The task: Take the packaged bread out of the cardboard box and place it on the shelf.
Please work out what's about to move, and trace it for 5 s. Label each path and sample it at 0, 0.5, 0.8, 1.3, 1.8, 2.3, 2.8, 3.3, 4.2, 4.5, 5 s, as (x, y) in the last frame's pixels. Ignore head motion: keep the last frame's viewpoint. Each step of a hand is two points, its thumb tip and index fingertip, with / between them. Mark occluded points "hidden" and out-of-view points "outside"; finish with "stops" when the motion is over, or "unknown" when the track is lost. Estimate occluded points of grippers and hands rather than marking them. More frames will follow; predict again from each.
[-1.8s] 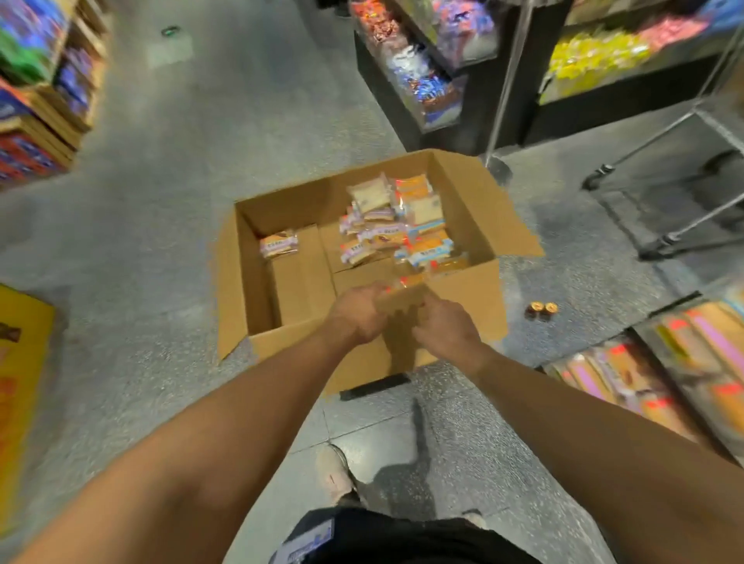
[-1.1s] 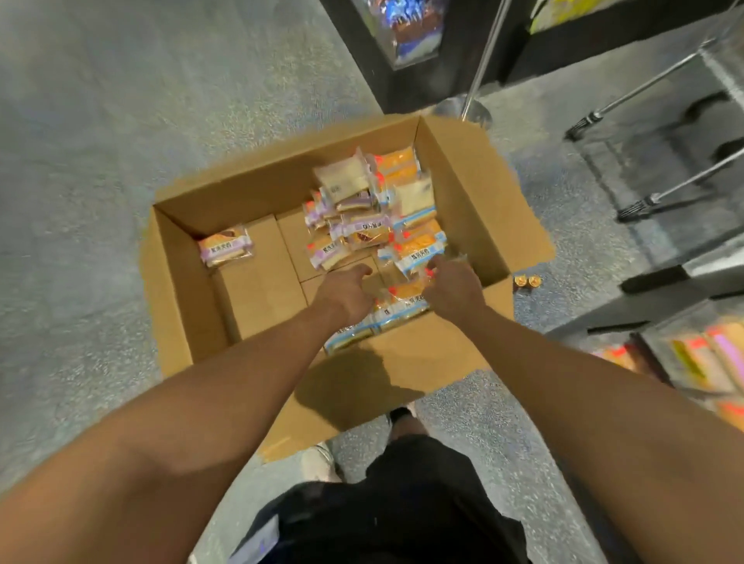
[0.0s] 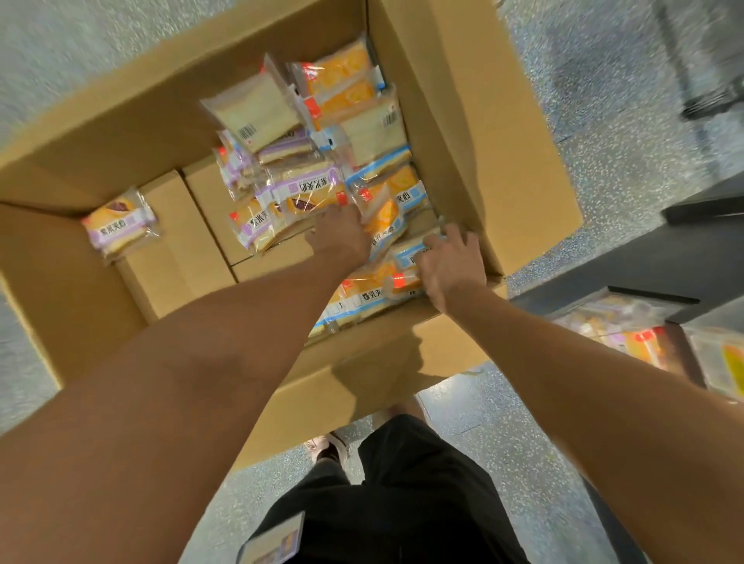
blue-label bread packet: (384, 222) (323, 258) (400, 412) outside outside outside outside outside outside stops
blue-label bread packet: (410, 258) (397, 281) (493, 454) outside outside outside outside outside outside stops
left hand: (362, 233)/(356, 223) (282, 262)/(296, 248) (338, 404)/(371, 377) outside outside outside outside outside outside outside (693, 541)/(712, 475)
right hand: (434, 271)/(426, 262) (425, 296)/(427, 282) (540, 500)/(545, 459) outside outside outside outside outside outside outside outside

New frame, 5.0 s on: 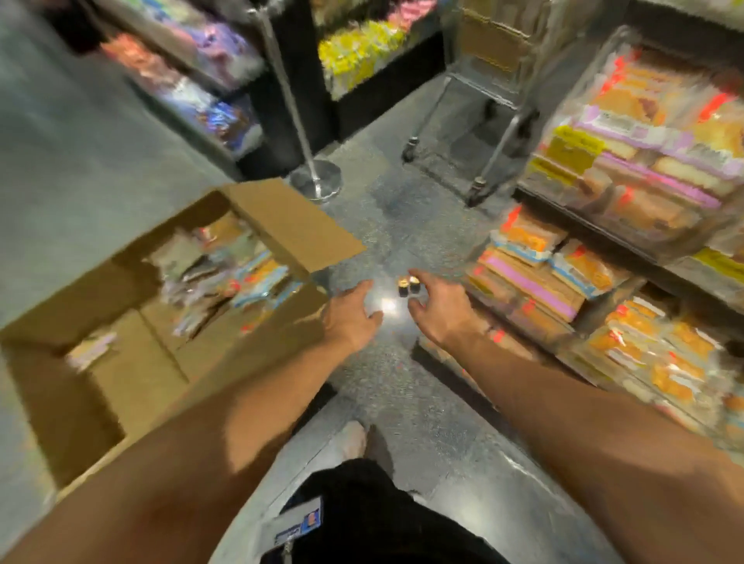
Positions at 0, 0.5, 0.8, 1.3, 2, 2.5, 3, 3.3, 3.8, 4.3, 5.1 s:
blue-label bread packet: hidden (170, 352) (170, 352) (204, 359) (189, 357) (228, 297) (525, 309) (566, 280) (536, 251) (536, 241) (530, 244)
blue-label bread packet: hidden (231, 331) (231, 331) (243, 333) (220, 316) (260, 261) (622, 311) (640, 301) (580, 263) (571, 265) (582, 263)
left hand: (379, 312)/(374, 281) (182, 355)/(173, 333) (162, 359)/(162, 343) (201, 375)/(197, 362) (181, 380)/(186, 368) (216, 311)/(228, 298) (496, 306)/(508, 296) (536, 274)/(555, 268) (509, 250)/(523, 244) (504, 254)/(520, 241) (530, 262)/(527, 261)
right hand: (411, 301)/(410, 272) (210, 339)/(210, 314) (212, 331)/(210, 313) (259, 316)/(245, 313) (237, 310)/(233, 307) (282, 275)/(289, 274) (615, 323)/(639, 329) (637, 317)/(651, 319) (584, 283)/(588, 274) (582, 283)/(584, 274) (564, 269)/(576, 275)

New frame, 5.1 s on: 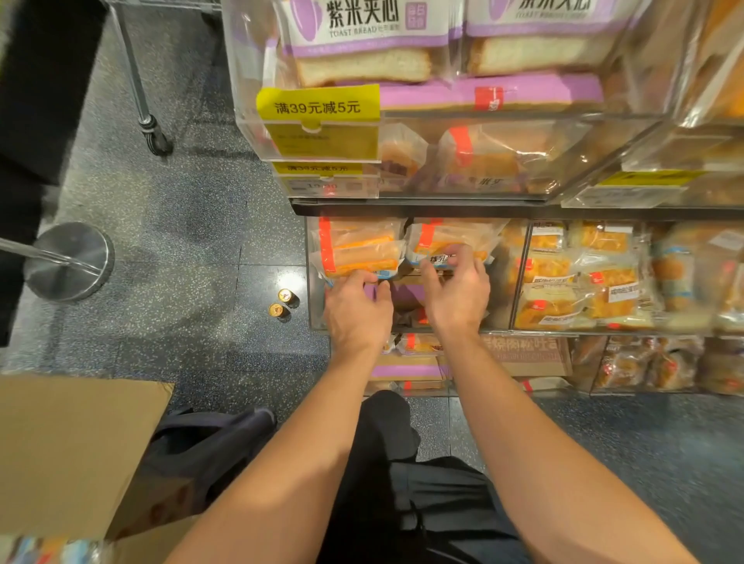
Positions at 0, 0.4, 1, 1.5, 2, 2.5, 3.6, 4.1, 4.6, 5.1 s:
blue-label bread packet: outside outside outside outside outside outside outside outside (414, 325) (380, 281)
blue-label bread packet: hidden hidden hidden hidden outside outside hidden outside (508, 338) (449, 264)
left hand: (383, 280)/(379, 278) (388, 296)/(383, 291) outside outside outside outside outside outside (370, 354)/(393, 322) (337, 297)/(360, 277)
right hand: (428, 260)/(444, 255) (431, 288)/(448, 268) outside outside outside (118, 551)/(119, 541) unknown

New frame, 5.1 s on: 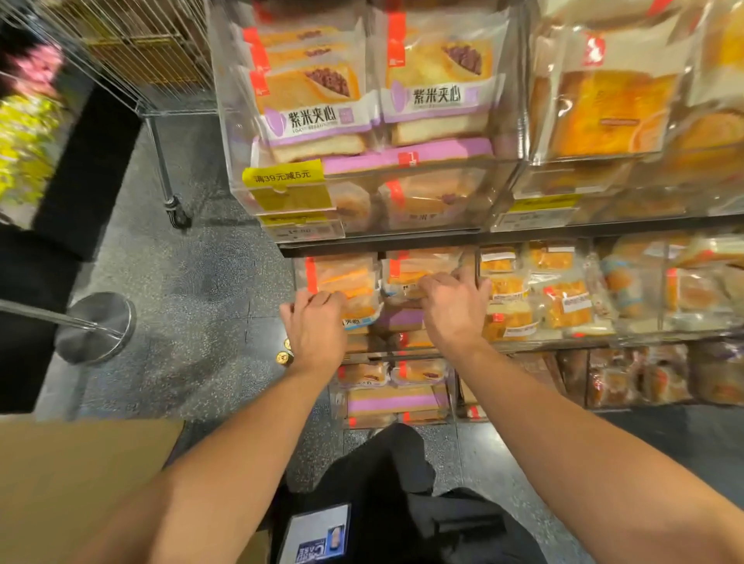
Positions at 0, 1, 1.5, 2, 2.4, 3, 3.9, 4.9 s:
blue-label bread packet: (359, 308) (342, 306) (338, 292) stops
blue-label bread packet: (416, 288) (424, 288) (421, 271) stops
left hand: (323, 323)/(342, 306) (368, 342)/(361, 327) (322, 441)/(300, 405) outside outside outside outside outside
right hand: (435, 302)/(425, 293) (399, 315)/(405, 295) (355, 404)/(344, 364) outside outside outside outside unknown

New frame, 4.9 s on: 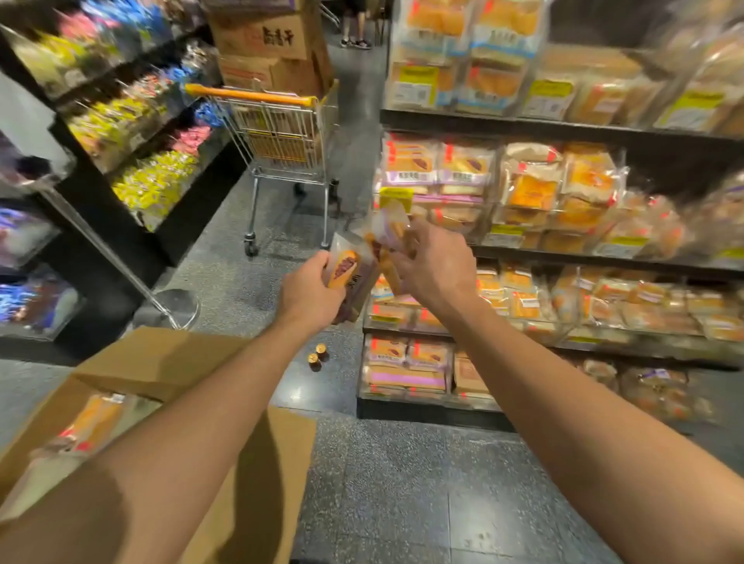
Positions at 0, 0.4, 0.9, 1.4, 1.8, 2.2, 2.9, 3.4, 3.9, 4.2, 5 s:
purple-label bread packet: (348, 270) (410, 345) (392, 357) (392, 356) (388, 358) stops
purple-label bread packet: (391, 236) (457, 337) (420, 358) stops
purple-label bread packet: hidden hidden hidden hidden hidden hidden hidden hidden (95, 517) (95, 517) (80, 539)
left hand: (340, 286)/(333, 280) (404, 352)/(405, 345) (379, 366)/(387, 356) (379, 362)/(387, 352) (389, 378)/(387, 373) (394, 382)/(391, 373) (395, 378)/(388, 376) (364, 373)/(360, 366) (142, 508)/(123, 507) outside outside
right hand: (394, 248)/(408, 245) (457, 340)/(466, 342) (430, 360)/(428, 355) (433, 365)/(424, 356) (432, 372)/(431, 360) (428, 378)/(430, 364) (414, 378)/(418, 377) (379, 377)/(377, 358) (170, 484)/(161, 461) (64, 555)/(44, 538) (87, 537)/(56, 524)

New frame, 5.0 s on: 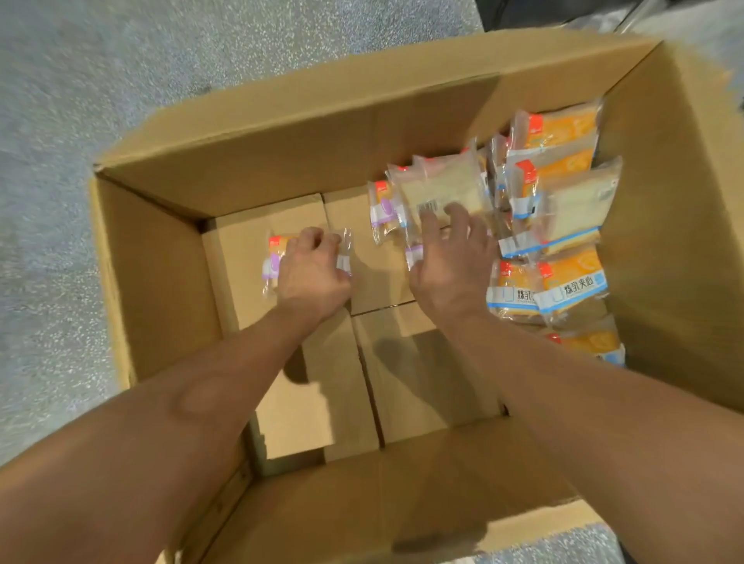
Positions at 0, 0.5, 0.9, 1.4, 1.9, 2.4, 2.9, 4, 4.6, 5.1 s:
purple-label bread packet: (296, 258) (344, 291) (362, 305) outside outside outside outside outside outside outside
purple-label bread packet: (417, 252) (401, 314) (417, 343) outside outside outside outside outside outside outside
left hand: (341, 270)/(336, 235) (340, 311)/(319, 266) (356, 329)/(354, 296) outside outside outside outside outside outside outside
right hand: (430, 266)/(429, 217) (412, 303)/(414, 265) (419, 336)/(432, 318) outside outside outside outside outside outside outside

